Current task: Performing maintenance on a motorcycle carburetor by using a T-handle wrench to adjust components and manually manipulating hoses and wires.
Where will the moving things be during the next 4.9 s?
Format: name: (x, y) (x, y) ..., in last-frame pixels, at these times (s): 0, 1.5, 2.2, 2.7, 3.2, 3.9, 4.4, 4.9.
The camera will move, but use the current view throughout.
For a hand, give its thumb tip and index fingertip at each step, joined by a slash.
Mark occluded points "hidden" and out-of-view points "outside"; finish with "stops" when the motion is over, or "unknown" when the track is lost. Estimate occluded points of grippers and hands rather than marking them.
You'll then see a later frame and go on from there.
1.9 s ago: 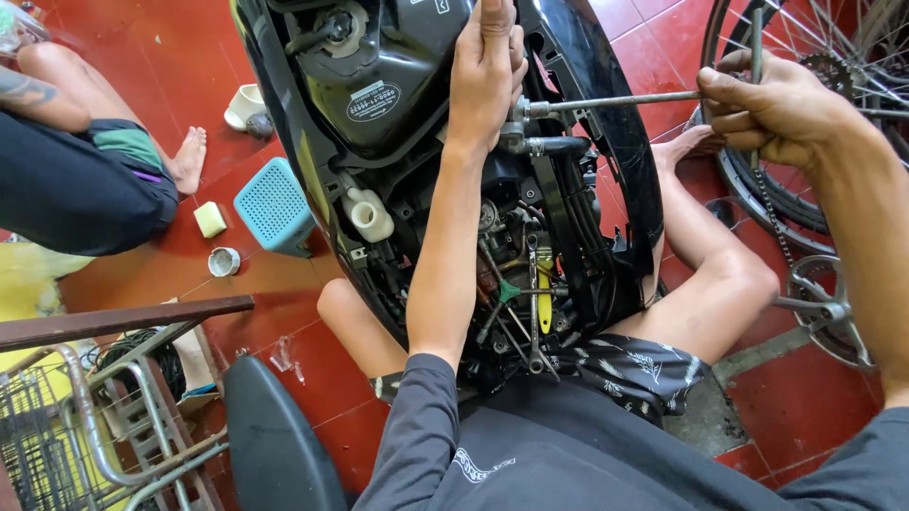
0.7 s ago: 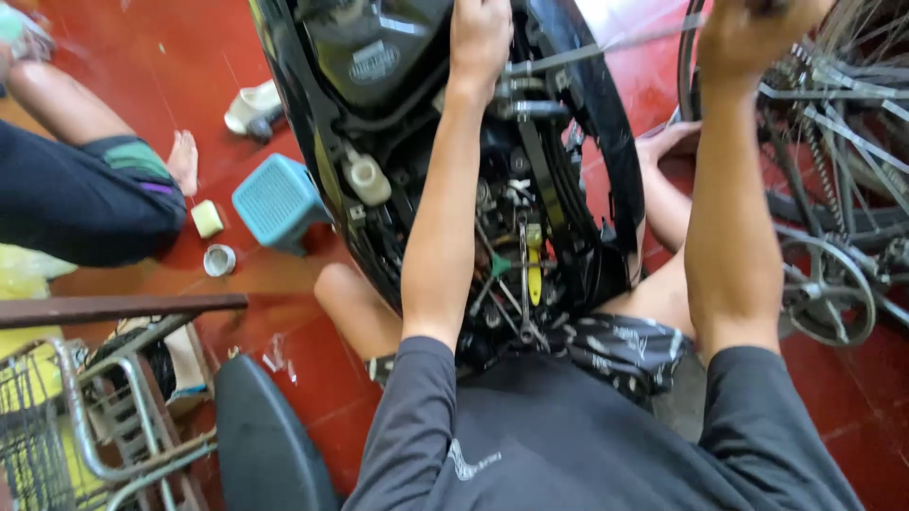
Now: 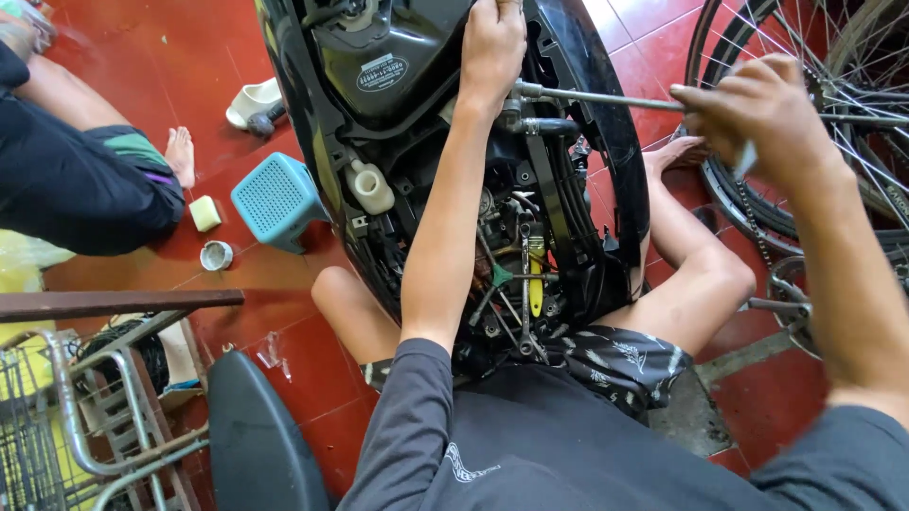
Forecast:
T-handle socket wrench: (632, 101) (532, 104) (558, 134) (541, 150) (575, 148) (595, 155) stops
small silver open-end spanner: hidden (397, 123) (478, 152) (496, 150) (511, 153) (518, 159) (519, 173) (522, 176)
left hand: outside/(519, 37) (422, 119)/(444, 108) (494, 184)/(482, 164) (501, 173)/(496, 137) (503, 183)/(509, 155) (508, 136)/(512, 119) (518, 148)/(517, 135) (519, 147)/(517, 135)
right hand: (688, 113)/(675, 83) (536, 110)/(533, 83) (536, 200)/(525, 199) (513, 198)/(502, 182) (511, 205)/(513, 182) (514, 198)/(524, 173) (514, 195)/(522, 169) (524, 199)/(526, 173)

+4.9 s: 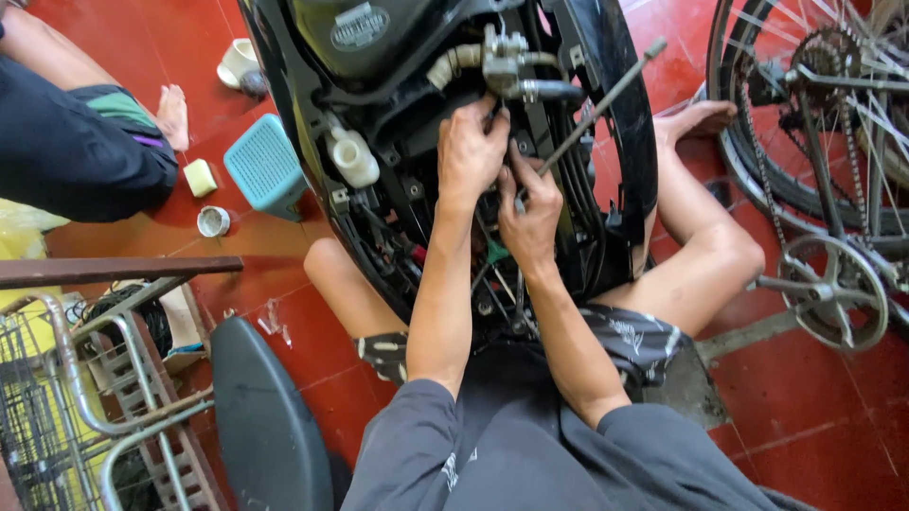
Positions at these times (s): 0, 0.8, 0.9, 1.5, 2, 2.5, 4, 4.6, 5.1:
T-handle socket wrench: (582, 126) (570, 132) (567, 133) (589, 125) (558, 132) (533, 129) (525, 142) (498, 144) (518, 138)
small silver open-end spanner: (506, 148) (502, 157) (502, 157) (509, 145) (470, 131) (492, 130) (472, 138) (474, 135) hidden
left hand: (504, 114)/(503, 100) (499, 115)/(503, 101) (498, 113)/(504, 103) (496, 116)/(501, 102) (473, 153)/(467, 98) (487, 151)/(489, 99) (474, 160)/(457, 106) (467, 138)/(452, 85) (436, 104)/(444, 118)
right hand: (507, 173)/(510, 145) (504, 193)/(506, 155) (496, 188)/(499, 155) (514, 174)/(519, 150) (502, 175)/(496, 165) (492, 170)/(501, 164) (495, 182)/(499, 178) (456, 182)/(466, 190) (472, 186)/(484, 175)

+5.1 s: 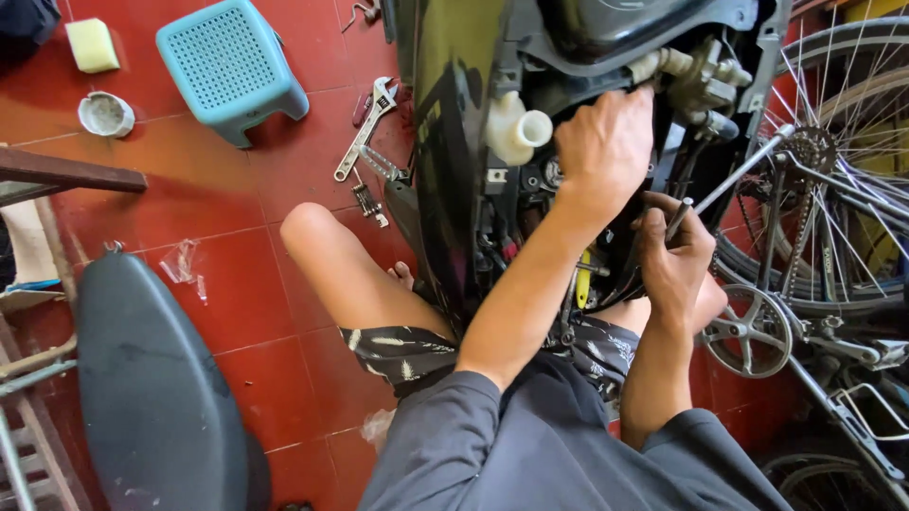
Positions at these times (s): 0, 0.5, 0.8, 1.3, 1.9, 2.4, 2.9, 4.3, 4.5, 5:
T-handle socket wrench: (731, 179) (750, 192) (758, 195) (761, 194) (793, 174) (791, 206) (787, 208) (781, 218) (656, 274) (540, 281)
small silver open-end spanner: hidden hidden hidden hidden hidden hidden (657, 205) (632, 196) (590, 173) (626, 124)
left hand: (635, 109)/(629, 125) (615, 106)/(621, 78) (614, 115)/(630, 74) (613, 114)/(615, 83) (622, 105)/(624, 66) (629, 116)/(630, 92) (644, 159)/(642, 154) (602, 226)/(611, 209) (568, 206)/(570, 195) (616, 151)/(607, 136)
right hand: (649, 211)/(647, 199) (674, 217)/(667, 207) (681, 217)/(674, 208) (688, 222)/(681, 214) (713, 200)/(687, 192) (776, 278)/(770, 241) (673, 246)/(687, 228) (713, 232)/(702, 242) (596, 341)/(587, 334) (516, 339)/(519, 309)

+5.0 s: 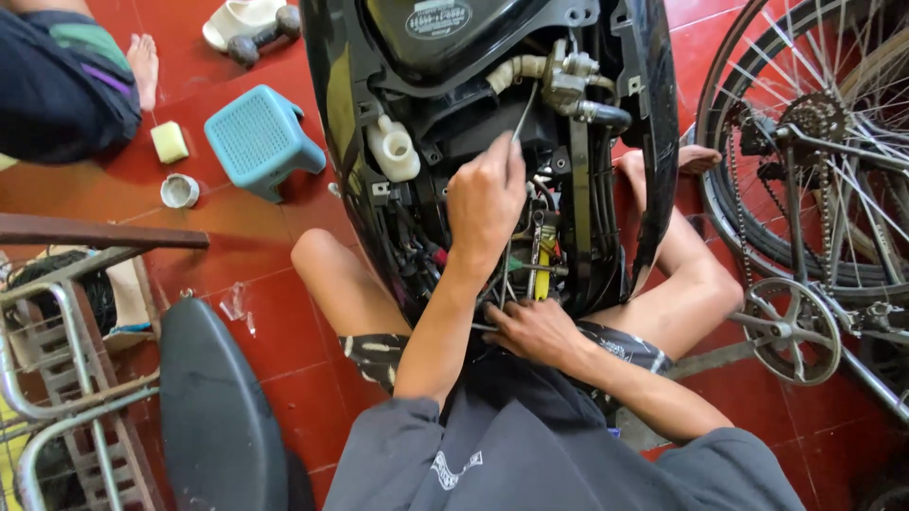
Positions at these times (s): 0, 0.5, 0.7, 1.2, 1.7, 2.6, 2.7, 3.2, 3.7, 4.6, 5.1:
T-handle socket wrench: (506, 277) (493, 244) stops
small silver open-end spanner: (523, 119) (536, 86) hidden hidden hidden hidden hidden hidden hidden hidden hidden
left hand: (515, 144)/(513, 132) (534, 97)/(538, 100) (533, 102)/(540, 98) (545, 115)/(555, 88) (536, 113)/(554, 90) (530, 104)/(536, 82) (533, 108)/(543, 88) (538, 110)/(536, 80) (541, 115)/(527, 63) (566, 140)/(537, 78) (591, 129)/(552, 79)
right hand: (492, 334)/(493, 305) (570, 159)/(560, 157) (567, 148)/(552, 118) (552, 19)/(569, 19) (548, 32)/(585, 47) (537, 25)/(579, 40) (538, 23)/(585, 42) (540, 28)/(590, 47) (568, 14)/(565, 16) (535, 36)/(591, 46) (537, 35)/(590, 43)

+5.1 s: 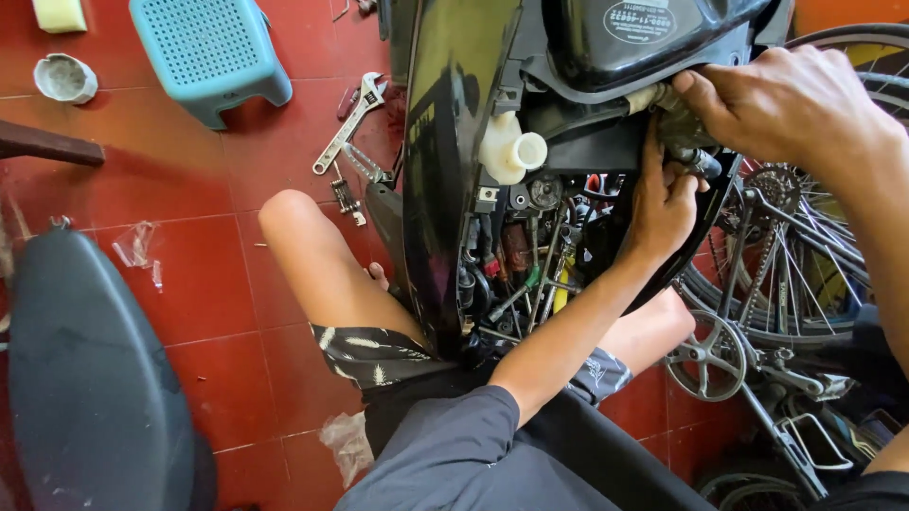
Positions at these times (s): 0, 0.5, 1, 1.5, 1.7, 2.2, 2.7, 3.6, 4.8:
left hand: (686, 184)/(657, 118) (688, 185)/(657, 118) (684, 187)/(655, 122) (679, 181)/(660, 121) (680, 177)/(660, 124) (683, 174)/(671, 137) (679, 186)/(659, 126) (672, 177)/(654, 124) (664, 188)/(648, 111)
right hand: (691, 78)/(729, 102) (690, 89)/(734, 89) (696, 91)/(726, 106) (678, 103)/(715, 87) (672, 107)/(700, 84) (633, 104)/(705, 116) (659, 105)/(694, 111) (682, 101)/(690, 84) (704, 218)/(679, 186)

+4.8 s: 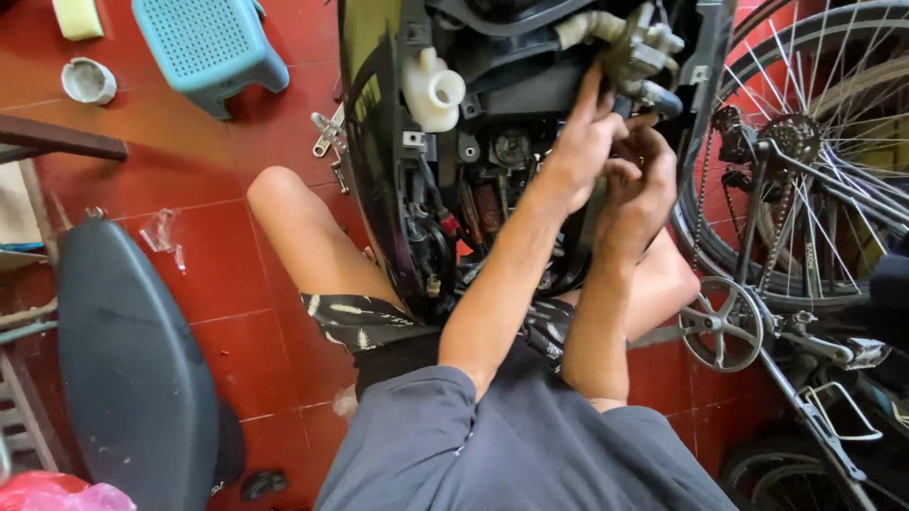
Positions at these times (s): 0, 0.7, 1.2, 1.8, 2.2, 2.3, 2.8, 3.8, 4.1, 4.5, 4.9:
left hand: (620, 131)/(603, 52) (607, 75)/(622, 88) (602, 78)/(631, 53) (606, 103)/(611, 38) (610, 122)/(593, 48) (615, 124)/(597, 50) (622, 145)/(598, 63) (636, 143)/(612, 70) (642, 146)/(609, 80) (639, 139)/(608, 81) (646, 143)/(624, 77)
right hand: (662, 160)/(638, 129) (635, 129)/(635, 88) (665, 111)/(656, 81) (639, 94)/(625, 102) (628, 119)/(617, 93) (631, 128)/(618, 107) outside/(660, 17) (613, 33)/(657, 59) (613, 36)/(650, 61) (608, 42)/(643, 56) (617, 52)/(653, 58)

